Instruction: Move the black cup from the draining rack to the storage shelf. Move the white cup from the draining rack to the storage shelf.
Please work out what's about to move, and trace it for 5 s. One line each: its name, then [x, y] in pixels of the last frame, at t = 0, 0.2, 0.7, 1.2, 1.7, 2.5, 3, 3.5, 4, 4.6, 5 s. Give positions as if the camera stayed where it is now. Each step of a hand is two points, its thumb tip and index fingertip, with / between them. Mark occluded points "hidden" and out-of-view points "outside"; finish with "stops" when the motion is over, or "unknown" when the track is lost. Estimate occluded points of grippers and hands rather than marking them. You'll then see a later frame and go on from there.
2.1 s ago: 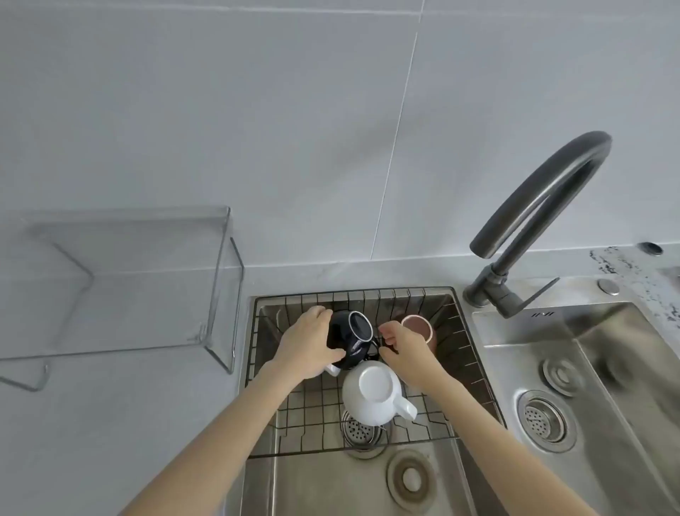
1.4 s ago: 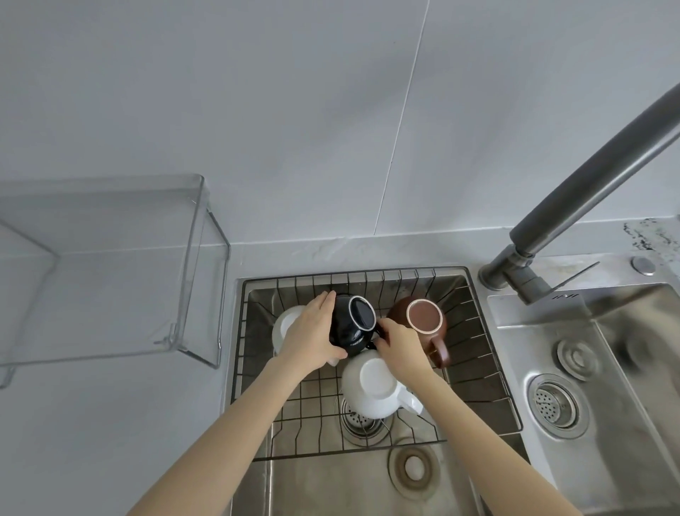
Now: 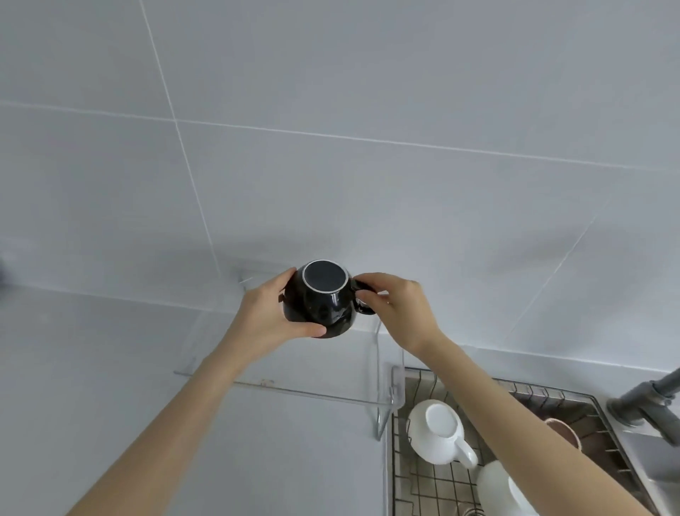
black cup: [321, 299] [278, 291] [256, 283] stops
white cup: [437, 431] [437, 431] [437, 431] [437, 431] [437, 431] [446, 432] [441, 430] [470, 402] [448, 320] [351, 290] [354, 295]
left hand: [329, 338]/[317, 281] [282, 321]/[271, 269] [259, 305]/[243, 270] [258, 309]/[239, 274] [325, 290]/[304, 257] [441, 445]/[442, 400] [436, 454]/[436, 393] [475, 429]/[458, 370] [461, 350]/[436, 291] [362, 308]/[344, 269] [364, 310]/[345, 277]
right hand: [362, 293]/[351, 291] [313, 284]/[305, 283] [285, 274]/[276, 273] [284, 275]/[273, 269] [390, 271]/[380, 267] [482, 437]/[477, 434] [461, 445]/[466, 448] [493, 409]/[496, 407] [484, 322]/[486, 322] [375, 288]/[377, 288] [379, 292]/[378, 292]

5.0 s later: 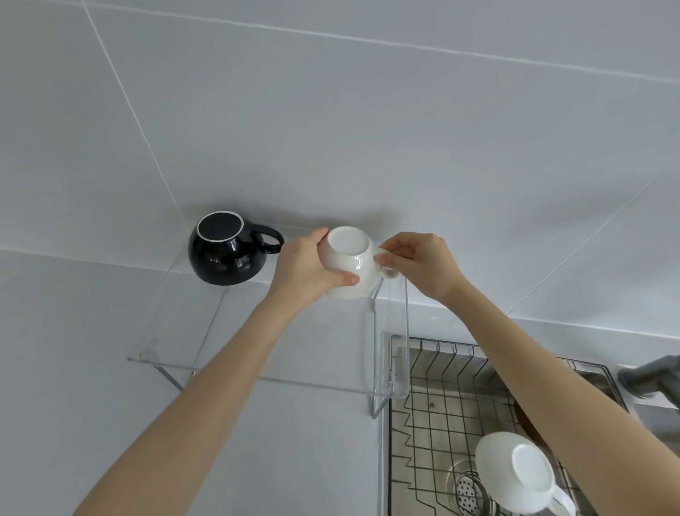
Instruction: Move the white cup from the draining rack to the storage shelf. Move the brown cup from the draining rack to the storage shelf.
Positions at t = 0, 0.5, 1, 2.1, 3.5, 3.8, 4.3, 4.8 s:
brown cup: [526, 423] hidden hidden [549, 415] [481, 327] [363, 304] [229, 297] [204, 311]
left hand: [362, 281]/[339, 239] [362, 286]/[341, 236] [358, 285]/[337, 237] [565, 432]/[552, 376] [523, 392]/[503, 290] [382, 374]/[362, 266] [209, 362]/[213, 260] [176, 370]/[190, 282]
right hand: [380, 258]/[380, 258] [382, 261]/[382, 259] [377, 261]/[379, 245] [596, 435]/[595, 424] [557, 381]/[554, 371] [422, 355]/[422, 345] [253, 327]/[253, 335] [225, 336]/[231, 340]

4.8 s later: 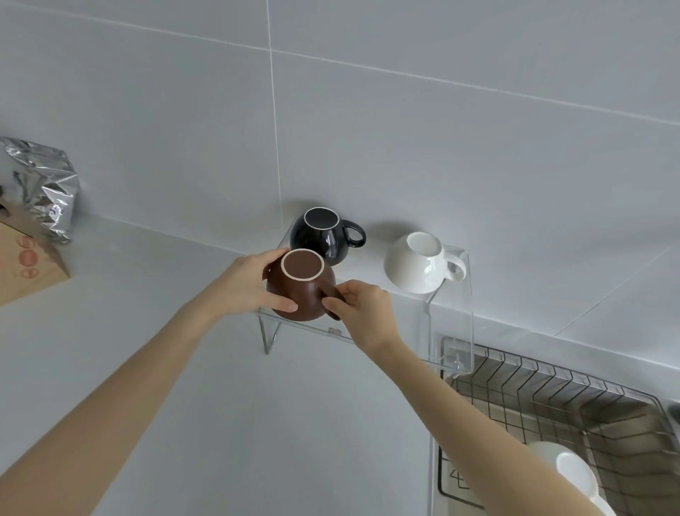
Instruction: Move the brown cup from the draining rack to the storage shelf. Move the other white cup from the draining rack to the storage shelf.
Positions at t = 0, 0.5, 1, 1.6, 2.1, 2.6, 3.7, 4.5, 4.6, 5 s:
white cup: [565, 471] [565, 471] [565, 471] [580, 485] [569, 480] [598, 407] [414, 315] stops
left hand: [301, 315]/[310, 254] [298, 315]/[308, 258] [471, 347]/[480, 286] [575, 499]/[572, 437] [568, 511]/[561, 442] [587, 439]/[586, 364] [419, 347]/[409, 279] [420, 345]/[406, 280] [425, 345]/[405, 280] [430, 346]/[405, 280]
right hand: [328, 301]/[330, 305] [325, 301]/[326, 300] [484, 315]/[484, 289] [633, 513]/[622, 485] outside/[603, 515] [628, 437]/[628, 432] [438, 330]/[441, 325] [453, 326]/[450, 312] stops

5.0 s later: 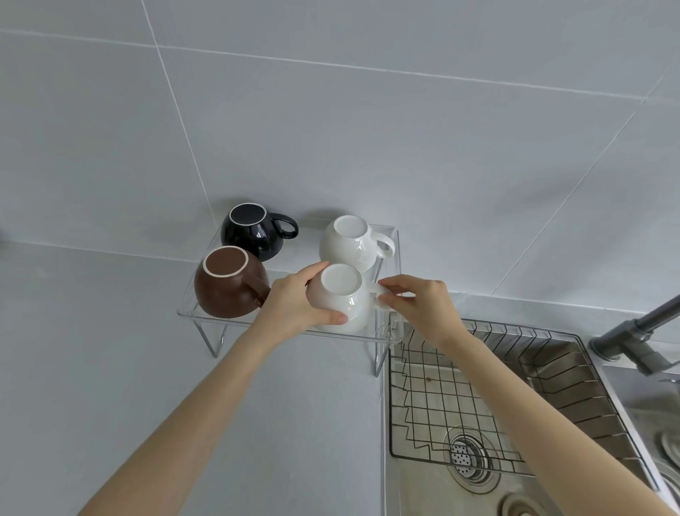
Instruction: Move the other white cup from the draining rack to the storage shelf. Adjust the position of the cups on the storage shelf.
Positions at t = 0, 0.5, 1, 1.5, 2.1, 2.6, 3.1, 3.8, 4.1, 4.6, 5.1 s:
white cup: [350, 241] [350, 241] [350, 241] [351, 241] [338, 234] stops
left hand: [353, 322]/[332, 263] [346, 251]/[328, 217] [355, 249]/[351, 225] [354, 249]/[347, 224] [286, 225]/[284, 201] [216, 310]/[217, 250] [227, 305]/[210, 254] [219, 280]/[208, 249] [231, 239]/[220, 221] [252, 240]/[244, 222] [250, 242]/[245, 223]
right hand: [382, 297]/[379, 283] [398, 249]/[395, 237] [395, 241]/[386, 232] [395, 243]/[387, 234] [337, 237]/[328, 226] [263, 295]/[262, 289] [278, 285]/[265, 281] [272, 280]/[266, 273] [295, 223]/[288, 218] [288, 227]/[285, 226] [290, 231]/[289, 230]

